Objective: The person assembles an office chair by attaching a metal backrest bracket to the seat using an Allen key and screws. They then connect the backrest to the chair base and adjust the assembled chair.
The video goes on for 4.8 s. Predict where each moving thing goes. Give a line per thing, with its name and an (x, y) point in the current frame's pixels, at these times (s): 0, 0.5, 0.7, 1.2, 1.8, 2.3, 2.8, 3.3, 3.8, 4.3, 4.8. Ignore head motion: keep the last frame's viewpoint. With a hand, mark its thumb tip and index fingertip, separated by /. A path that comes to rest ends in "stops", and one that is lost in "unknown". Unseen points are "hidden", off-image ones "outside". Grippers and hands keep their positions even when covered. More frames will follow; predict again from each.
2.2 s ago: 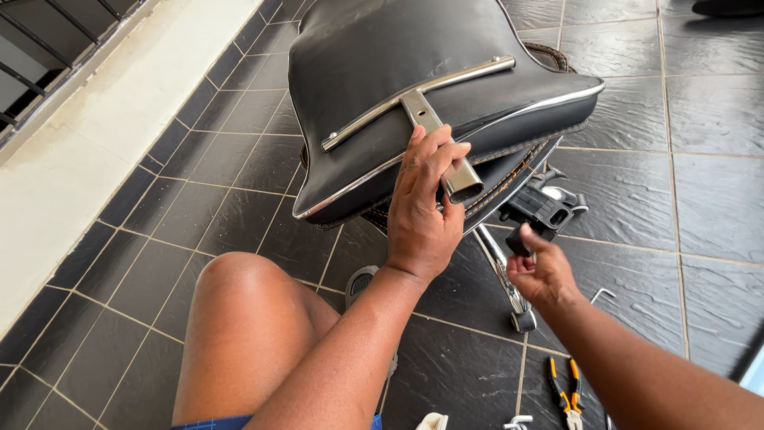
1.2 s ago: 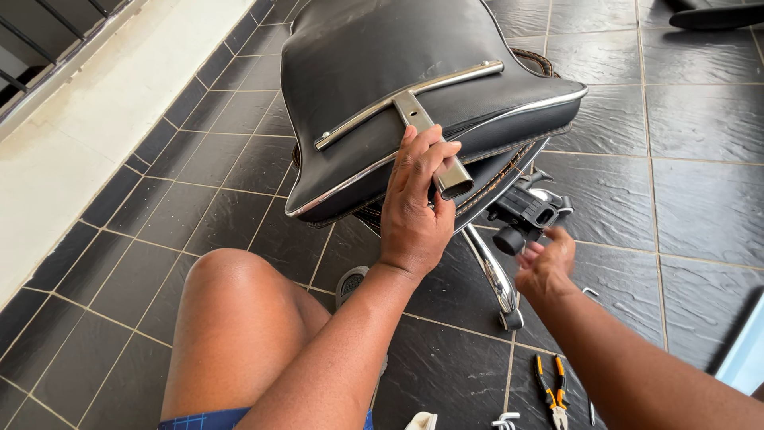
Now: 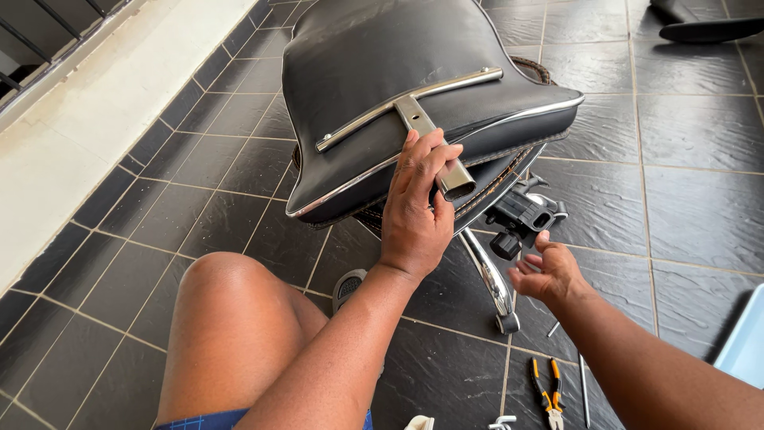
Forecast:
black leather backrest with chrome bracket: (403, 78) (405, 71) (408, 75) (412, 75) (412, 82) (415, 78) (403, 73) (408, 80) (420, 90) (407, 92) (411, 102)
black office chair seat on wheeled base: (483, 185) (483, 185) (489, 182) (403, 235) stops
black clamp knob: (505, 246) (462, 276) stops
left hand: (436, 187)/(455, 145) (429, 186)/(452, 141) (457, 189)/(449, 144) (354, 163)/(359, 138) (339, 162)/(346, 142) (348, 142)/(356, 138) (401, 177)/(394, 190) (342, 150)/(295, 156) (344, 146)/(311, 171) (326, 162)/(331, 194) (294, 156)/(326, 181)
right hand: (542, 233)/(529, 252) (544, 240)/(549, 264) (545, 231)/(551, 217) (538, 188)/(523, 199) (532, 128)/(525, 141) (531, 124)/(584, 135) (394, 144)/(400, 169) (412, 150)/(441, 160) (526, 114)/(545, 128) (515, 106)/(556, 140) (544, 106)/(558, 143)

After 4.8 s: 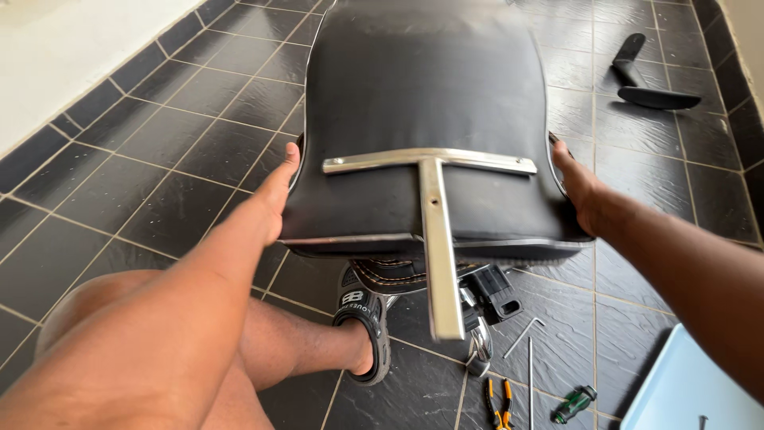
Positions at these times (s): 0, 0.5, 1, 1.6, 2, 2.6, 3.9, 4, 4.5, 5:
black leather backrest with chrome bracket: (427, 107) (488, 78) (495, 64) (456, 77) (458, 77) (454, 66) (462, 87) (471, 93) stops
left hand: (291, 142)/(316, 174) (289, 111)/(299, 140) (304, 116)/(311, 134) (305, 149)/(327, 148) (303, 146)/(327, 144) (295, 146)/(326, 143) (298, 149)/(328, 149) (297, 150)/(325, 152) (301, 154)/(331, 152) (301, 162)/(330, 161)
right hand: (560, 140)/(558, 177) (646, 114)/(625, 132) (670, 71)/(614, 100) (678, 50)/(623, 69) (684, 50)/(627, 64) (684, 35)/(634, 48) (667, 55)/(620, 89) (671, 54)/(631, 91) (677, 57)/(631, 79) (660, 54)/(625, 76)

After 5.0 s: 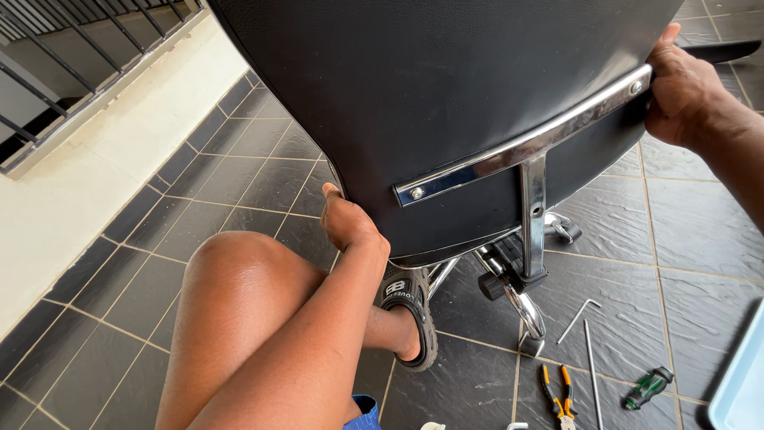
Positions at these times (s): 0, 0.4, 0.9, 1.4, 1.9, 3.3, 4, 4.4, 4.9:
black leather backrest with chrome bracket: (463, 102) (447, 99) (457, 100) (469, 89) (461, 86) (486, 93) (487, 94) (490, 108) (467, 117)
left hand: (323, 188)/(351, 184) (321, 184)/(348, 182) (323, 177)/(347, 175) (323, 171)/(350, 166) (322, 177)/(350, 169) (330, 189)/(358, 184) (337, 187)/(364, 194) (342, 247)/(358, 256) (359, 274)/(384, 259)
right hand: (641, 30)/(622, 56) (666, 34)/(635, 75) (648, 65)/(628, 123) (612, 112)/(596, 162) (613, 135)/(582, 161) (637, 129)/(589, 180) (619, 128)/(589, 177) (619, 139)/(599, 178) (613, 144)/(600, 178)

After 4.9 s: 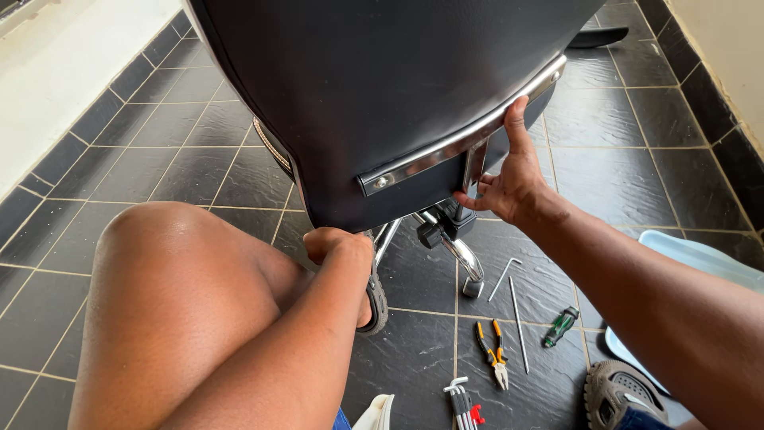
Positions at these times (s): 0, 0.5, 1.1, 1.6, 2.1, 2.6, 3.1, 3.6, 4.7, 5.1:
black leather backrest with chrome bracket: (400, 84) (387, 89) (364, 108) (363, 110) (365, 122) (371, 137) (366, 145) (367, 144) (371, 156) (374, 162)
black clamp knob: (429, 235) (429, 235) (426, 233) (433, 224) (429, 225) (422, 227) (420, 229) (420, 224) stops
left hand: (301, 243)/(326, 229) (384, 235)/(397, 247) (410, 238)/(419, 249) (418, 242)/(412, 233) (414, 249)/(402, 229) (399, 236)/(400, 236) (411, 233)/(416, 243) (408, 242)/(411, 234) (408, 228)/(415, 234) (414, 232)/(415, 232)
right hand: (522, 105)/(513, 143) (520, 110)/(507, 141) (507, 115)/(498, 150) (501, 118)/(494, 153) (498, 119)/(492, 153) (490, 125)/(492, 156) (485, 126)/(492, 155) (487, 126)/(493, 156) (488, 136)/(491, 160) (489, 143)/(491, 162)

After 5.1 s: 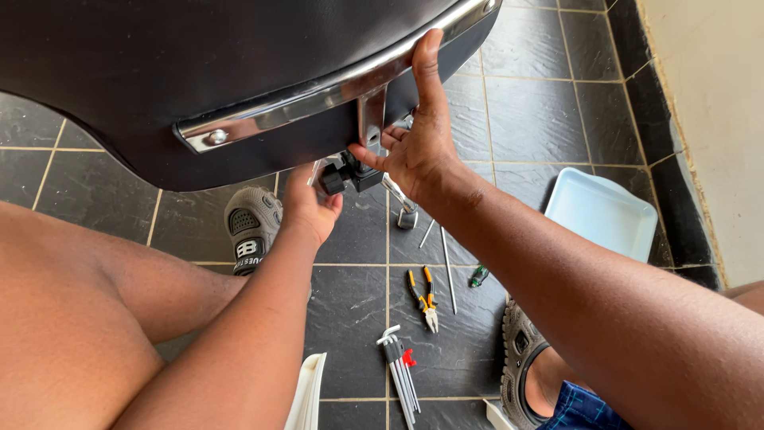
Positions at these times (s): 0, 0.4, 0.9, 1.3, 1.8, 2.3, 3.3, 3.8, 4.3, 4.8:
black leather backrest with chrome bracket: (257, 60) (257, 62) (252, 54) (248, 56) (252, 56) (250, 53) (251, 39) stops
left hand: (324, 163)/(325, 161) (325, 168)/(323, 164) (320, 176)/(325, 181) (325, 183)/(322, 170) (327, 171)/(326, 167) (323, 168)/(325, 171) (318, 153)/(332, 174) (313, 151)/(323, 167) (313, 144)/(333, 173) (314, 145)/(326, 168)
right hand: (434, 53)/(425, 74) (432, 44)/(424, 74) (425, 53)/(419, 82) (424, 53)/(414, 85) (426, 57)/(419, 87) (436, 65)/(405, 96) (437, 94)/(410, 128) (432, 114)/(416, 136) (431, 123)/(414, 150) (429, 133)/(415, 157)

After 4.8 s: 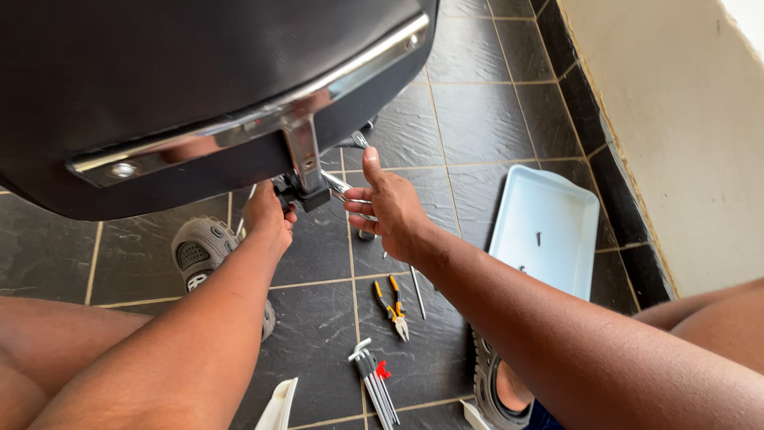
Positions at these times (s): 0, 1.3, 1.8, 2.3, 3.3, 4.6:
black leather backrest with chrome bracket: (191, 78) outside outside outside outside hidden
black office chair seat on wheeled base: hidden hidden (79, 42) (129, 100) (177, 111) (217, 97)
black clamp knob: (284, 195) (251, 217) (251, 217) hidden hidden hidden
left hand: (266, 173)/(280, 196) (20, 206)/(47, 138) (264, 191)/(276, 174) (232, 188)/(189, 179) (206, 208)/(206, 226) (189, 203)/(193, 211)
right hand: (372, 152)/(367, 176) (262, 179)/(309, 114) (411, 105)/(394, 102) (475, 114)/(448, 116) (391, 108)/(342, 111) (445, 115)/(385, 108)

